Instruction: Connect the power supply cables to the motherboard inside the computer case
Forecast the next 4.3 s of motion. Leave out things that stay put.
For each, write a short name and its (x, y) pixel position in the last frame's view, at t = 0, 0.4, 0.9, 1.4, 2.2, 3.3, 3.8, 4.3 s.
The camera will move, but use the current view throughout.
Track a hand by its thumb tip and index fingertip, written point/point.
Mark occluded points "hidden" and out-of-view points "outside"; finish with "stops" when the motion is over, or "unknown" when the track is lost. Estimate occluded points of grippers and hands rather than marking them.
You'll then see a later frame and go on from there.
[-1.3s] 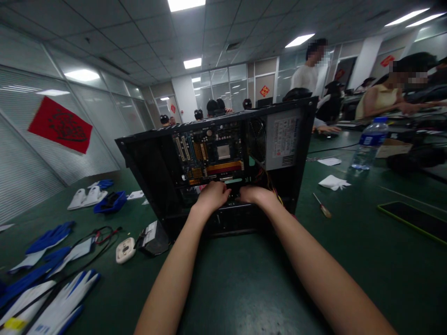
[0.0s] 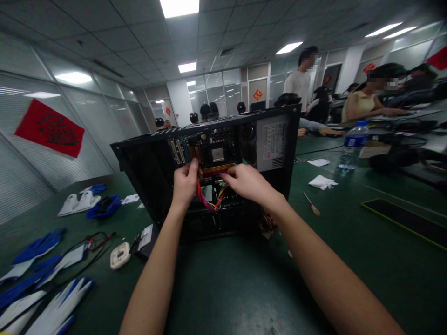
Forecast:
multicolored power cable bundle with black connector: (212, 200) (208, 189) (217, 185) (217, 183) (226, 179) (233, 180) (233, 182) (237, 185)
left hand: (198, 157)/(201, 176) (212, 161)/(212, 180) (209, 169)/(205, 182) (206, 171)/(208, 175) (218, 156)/(212, 171) (231, 172)/(232, 165) (232, 175)/(235, 177) (233, 175)/(236, 185)
right hand: (219, 177)/(225, 186) (199, 205)/(213, 211) (207, 175)/(212, 192) (209, 175)/(215, 193) (220, 170)/(222, 187) (225, 161)/(223, 170) (222, 164)/(227, 173) (225, 164)/(230, 172)

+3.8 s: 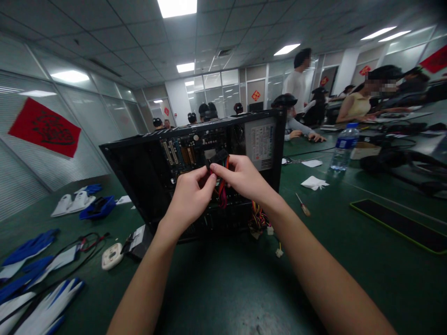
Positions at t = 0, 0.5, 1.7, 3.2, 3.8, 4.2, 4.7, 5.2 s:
multicolored power cable bundle with black connector: (221, 184) (224, 187) (219, 184) (217, 196) stops
left hand: (219, 177)/(223, 179) (221, 177)/(224, 187) (218, 174)/(217, 178) (211, 193)/(210, 201) (210, 190)/(211, 195) stops
right hand: (209, 166)/(215, 176) (212, 166)/(218, 174) (211, 160)/(217, 170) (219, 184)/(223, 194) stops

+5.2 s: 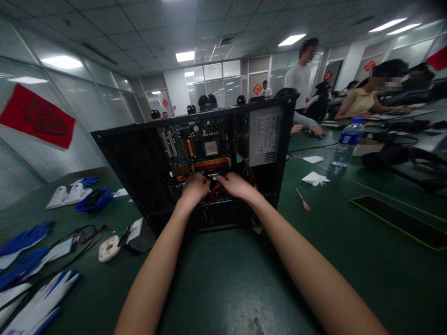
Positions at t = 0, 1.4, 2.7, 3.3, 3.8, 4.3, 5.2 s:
right hand: (217, 177)/(221, 190) (218, 178)/(221, 187) (216, 176)/(215, 181) stops

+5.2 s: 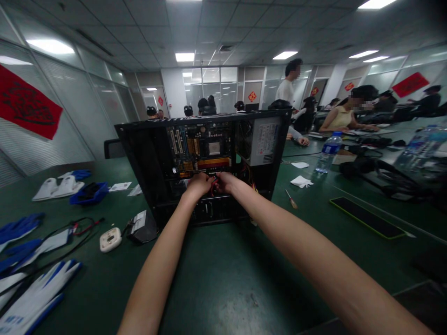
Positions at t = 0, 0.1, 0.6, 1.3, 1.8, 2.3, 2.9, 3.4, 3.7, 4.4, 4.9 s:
left hand: (213, 179)/(212, 186) (213, 179)/(212, 186) (213, 179)/(212, 186) (213, 179)/(212, 186) (211, 175)/(210, 181) (210, 175)/(206, 178) (210, 175)/(206, 178) (209, 175)/(206, 176) (213, 177)/(212, 180) (214, 178)/(214, 184) (214, 179)/(215, 184)

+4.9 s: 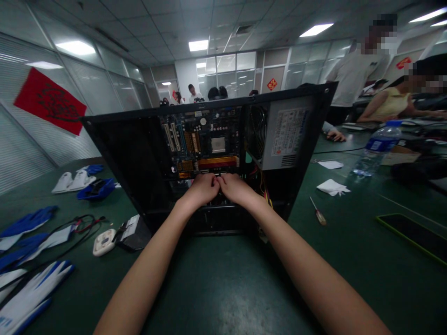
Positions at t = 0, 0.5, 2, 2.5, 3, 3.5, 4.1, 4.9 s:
multicolored power cable bundle with black connector: (219, 184) (220, 185) (218, 183) (219, 192) (226, 195) (219, 181) (208, 186) (205, 190)
left hand: (216, 181)/(218, 187) (217, 182)/(218, 188) (215, 182)/(215, 190) (217, 193)/(217, 198) (220, 192)/(219, 197) (216, 177)/(216, 184) (187, 144)/(197, 160) (202, 144)/(199, 165)
right hand: (219, 178)/(218, 185) (219, 179)/(218, 186) (218, 178)/(214, 185) (222, 194)/(221, 198) (229, 205)/(231, 203) (220, 179)/(218, 182) (219, 146)/(215, 158) (198, 175)/(208, 190)

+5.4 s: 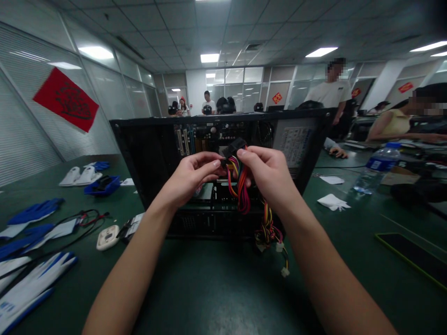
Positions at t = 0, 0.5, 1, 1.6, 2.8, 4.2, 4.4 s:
multicolored power cable bundle with black connector: (237, 177) (233, 177) (220, 177) (228, 178) (220, 181) (221, 189) (221, 189)
left hand: (224, 163)/(222, 160) (218, 156)/(217, 156) (217, 156)/(215, 150) (224, 161)/(226, 149) (222, 166)/(225, 174) (216, 184)/(215, 191) (215, 184)/(214, 191)
right hand: (235, 150)/(246, 172) (230, 152)/(239, 173) (221, 161)/(228, 179) (231, 163)/(227, 170) (225, 162)/(223, 166) (228, 176)/(228, 180) (228, 177)/(228, 180)

